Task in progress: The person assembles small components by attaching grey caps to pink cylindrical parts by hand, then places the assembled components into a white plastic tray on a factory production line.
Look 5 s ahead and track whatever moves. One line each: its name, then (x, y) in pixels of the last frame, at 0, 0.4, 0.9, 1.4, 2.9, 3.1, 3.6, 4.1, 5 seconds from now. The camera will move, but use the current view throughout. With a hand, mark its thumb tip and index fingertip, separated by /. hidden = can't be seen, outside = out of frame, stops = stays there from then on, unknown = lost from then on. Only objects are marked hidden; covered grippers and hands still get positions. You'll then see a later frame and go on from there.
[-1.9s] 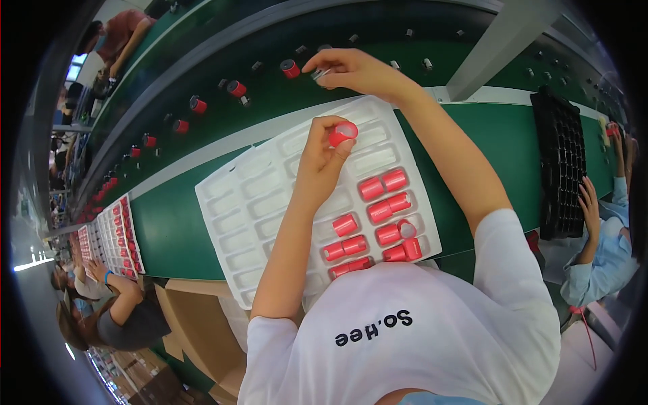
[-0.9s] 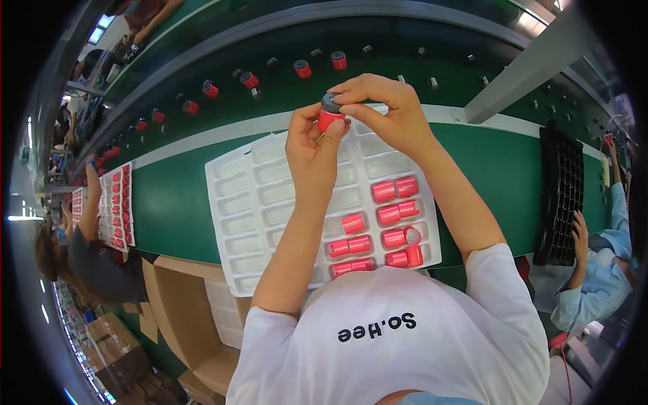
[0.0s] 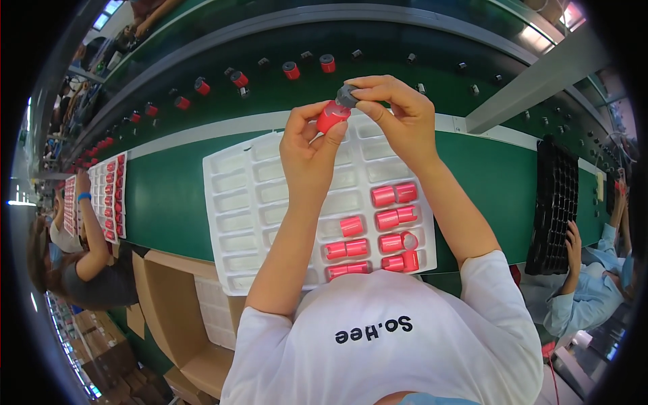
pink cylinder: (332, 117) (330, 120) (334, 120) hidden (320, 62) stops
pink cylinder: (383, 196) (383, 196) (383, 196) (388, 200) (343, 130) (334, 128) (382, 66) (379, 66) (361, 68)
pink cylinder: (406, 192) (406, 192) (406, 192) (406, 192) (406, 192) (406, 192) (383, 202) (374, 185) (347, 159)
grey cap: (346, 96) (338, 104) (337, 106) hidden (319, 55) stops
grey cap: hidden hidden hidden hidden (383, 100) (328, 119) (384, 56) (378, 60) (378, 60)
grey cap: hidden hidden hidden hidden hidden hidden hidden (346, 85) (346, 137)
left hand: (346, 121)/(328, 106) (346, 122)/(327, 106) (350, 120)/(331, 106) (390, 207)/(395, 192) (319, 119)/(350, 115) (314, 121)/(339, 116) (384, 200)/(387, 183) (370, 196)/(371, 176) (317, 130)/(350, 153)
right hand: (359, 106)/(355, 94) (352, 113)/(347, 102) (345, 115)/(342, 102) (355, 67)/(361, 59) (357, 122)/(356, 112) (342, 127)/(342, 113) (378, 70)/(385, 66) (338, 88)/(340, 85) (352, 140)/(348, 133)

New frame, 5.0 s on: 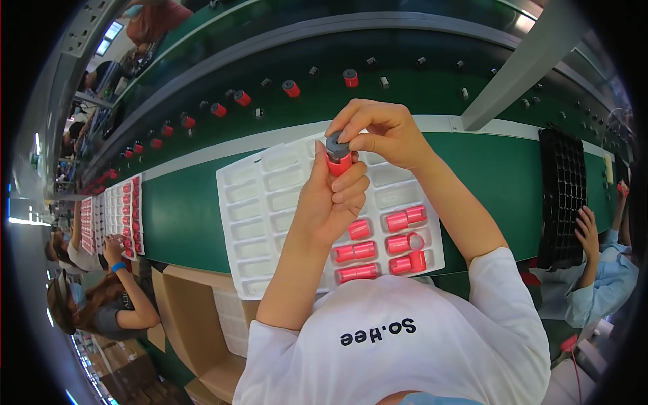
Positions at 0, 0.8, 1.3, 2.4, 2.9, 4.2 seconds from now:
pink cylinder: (339, 163) (371, 85) hidden (307, 93) stops
pink cylinder: (397, 221) (397, 221) hidden (334, 164) (333, 168) hidden
pink cylinder: (416, 214) (416, 214) (416, 214) (416, 214) (416, 214) (371, 153)
grey cap: (337, 144) (374, 75) hidden (304, 90) stops
grey cap: hidden hidden hidden (336, 143) (328, 155) hidden
left hand: (315, 141)/(347, 159) (385, 177)/(372, 163) (402, 232)/(405, 216) (310, 141)/(339, 152) (319, 148)/(339, 154) (363, 151)/(359, 136)
right hand: (347, 146)/(343, 141) (372, 85)/(381, 75) (352, 85)/(354, 75) (347, 150)/(339, 142) (337, 165)/(328, 159) (383, 102)/(392, 94)

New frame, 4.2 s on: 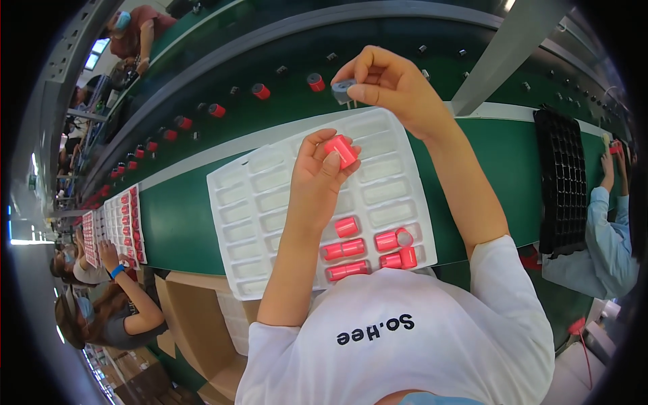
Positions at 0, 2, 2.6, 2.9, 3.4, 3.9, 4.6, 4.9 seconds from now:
pink cylinder: (340, 152) (218, 115) stops
pink cylinder: (404, 237) hidden (331, 135) (300, 141) (310, 146) (293, 152) (285, 156) (266, 155)
grey cap: (344, 91) (215, 112) stops
grey cap: hidden (390, 74) (327, 99) (309, 125) (299, 125) (284, 138) (276, 146) (259, 146)
left hand: (335, 149)/(333, 132) (399, 246)/(408, 233) (311, 140)/(324, 126) (300, 134)/(308, 120) (338, 148)/(322, 135) (320, 141)/(309, 136) (318, 142)/(310, 137) (301, 136)/(307, 132)
right hand: (349, 96)/(360, 85) (379, 69)/(378, 68) (336, 111)/(340, 99) (329, 135)/(325, 123) (326, 132)/(320, 118) (319, 141)/(310, 129) (320, 145)/(314, 134) (312, 144)/(301, 129)

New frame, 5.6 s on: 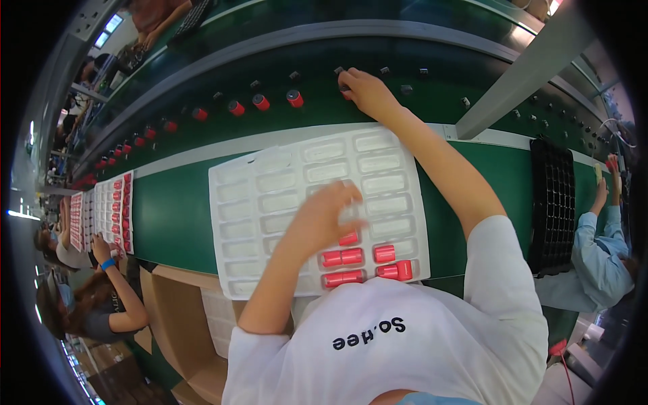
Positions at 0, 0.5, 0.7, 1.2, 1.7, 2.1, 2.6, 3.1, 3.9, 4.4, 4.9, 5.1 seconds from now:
pink cylinder: (346, 93) (297, 98) stops
pink cylinder: (348, 238) (345, 220) (334, 175) (313, 161) (303, 170) (386, 89) (343, 94) stops
pink cylinder: (384, 253) (384, 253) (384, 253) (384, 253) (384, 253) (384, 253) (378, 259) (334, 164) (315, 182) (300, 171) (403, 85) (402, 86)
grey cap: (344, 85) (263, 101) stops
grey cap: hidden (365, 95) (344, 111) (316, 146) (301, 159) (383, 81) (342, 88) stops
grey cap: (407, 90) (407, 90) (407, 90) (407, 90) (407, 90) (407, 90) (347, 95) (348, 92) (308, 171) (293, 166) (404, 78) (403, 79)
left hand: (356, 219)/(351, 194) (345, 233)/(344, 219) (345, 188)/(333, 167) (331, 159)/(311, 142) (324, 161)/(308, 149) (389, 226)/(388, 205) (372, 267)/(378, 256) (324, 164)/(332, 150) (292, 158)/(321, 173) (273, 161)/(305, 158) (408, 262)/(411, 246) (399, 277)/(410, 262)
right hand: (345, 91)/(343, 79) (362, 100)/(363, 92) (345, 110)/(346, 101) (325, 153)/(319, 144) (320, 164)/(314, 153) (389, 83)/(391, 76) (347, 103)/(340, 93) (349, 105)/(339, 85) (319, 169)/(306, 158) (305, 178)/(296, 161) (398, 81)/(399, 70) (378, 91)/(377, 81)

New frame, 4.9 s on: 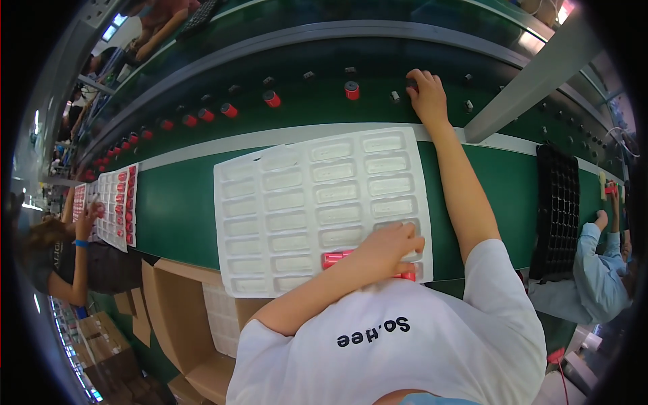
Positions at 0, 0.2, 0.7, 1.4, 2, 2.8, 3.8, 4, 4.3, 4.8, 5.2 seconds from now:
pink cylinder: (411, 89) (406, 89) (390, 89) (341, 91) stops
pink cylinder: (409, 273) (408, 277) (415, 277) (351, 163) (324, 169) (396, 102) hidden hidden hidden (328, 104) (328, 104)
pink cylinder: (355, 258) (355, 258) (355, 258) (355, 258) (355, 258) (355, 258) (370, 172) (366, 159) (355, 160) (336, 167) (366, 110)
grey cap: (412, 82) (407, 82) (388, 82) (341, 85) stops
grey cap: (395, 96) (393, 96) (386, 94) (355, 129) (327, 150) (396, 96) hidden hidden hidden (368, 97) (368, 97)
grey cap: hidden hidden hidden hidden hidden hidden (441, 109) (439, 144) (415, 157) (355, 160) (374, 104)
left hand: (410, 265)/(413, 249) (400, 279)/(411, 264) (405, 275)/(417, 270) (355, 172)/(350, 153) (335, 165)/(323, 150) (363, 252)/(370, 234) (370, 184)/(362, 161) (369, 164)/(354, 140) (358, 159)/(339, 137) (345, 156)/(327, 141) (363, 162)/(351, 140)
right hand: (406, 85)/(408, 74) (386, 94)/(385, 84) (380, 97)/(383, 89) (357, 131)/(360, 119) (332, 156)/(328, 146) (389, 98)/(393, 88) (388, 98)/(381, 83) (370, 117)/(365, 103) (352, 141)/(355, 132) (340, 158)/(338, 145) (359, 107)/(364, 97)

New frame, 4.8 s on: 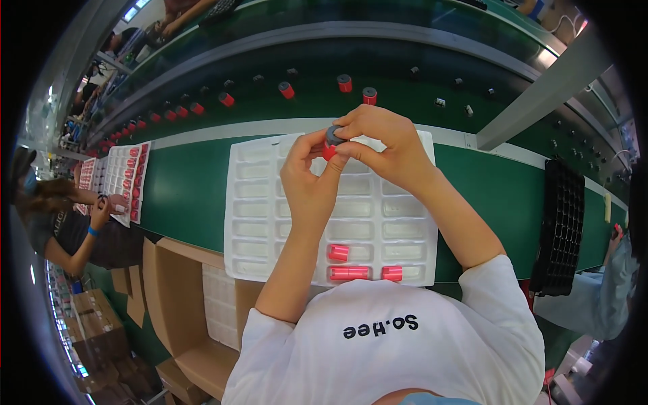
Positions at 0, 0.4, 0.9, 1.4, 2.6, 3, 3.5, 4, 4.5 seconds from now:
pink cylinder: (331, 151) (369, 102) (368, 89) stops
pink cylinder: (392, 273) (392, 273) (393, 276) (363, 150) (360, 109) (403, 98) (397, 98) (397, 98) hidden
pink cylinder: (338, 252) (338, 252) (338, 252) (338, 252) (338, 252) (338, 255) (363, 200) (375, 143) (357, 132)
grey cap: (335, 135) (375, 94) (370, 84) stops
grey cap: (440, 102) (440, 102) (431, 99) (401, 86) (357, 101) (401, 93) (392, 91) hidden hidden
grey cap: hidden hidden hidden hidden hidden hidden (411, 71) (390, 77) (357, 109)
left hand: (348, 148)/(333, 132) (368, 156)/(357, 133) (388, 281)/(392, 274) (343, 145)/(354, 133) (340, 151)/(331, 142) (337, 262)/(344, 245) (363, 208)/(365, 189) (378, 145)/(371, 126) (360, 127)/(350, 111)
right hand: (343, 149)/(342, 136) (369, 103)/(375, 93) (421, 98)/(424, 89) (392, 86)/(393, 80) (362, 111)/(365, 100) (406, 93)/(409, 81) (410, 78)/(407, 62) (399, 76)/(382, 64) (361, 122)/(379, 106)

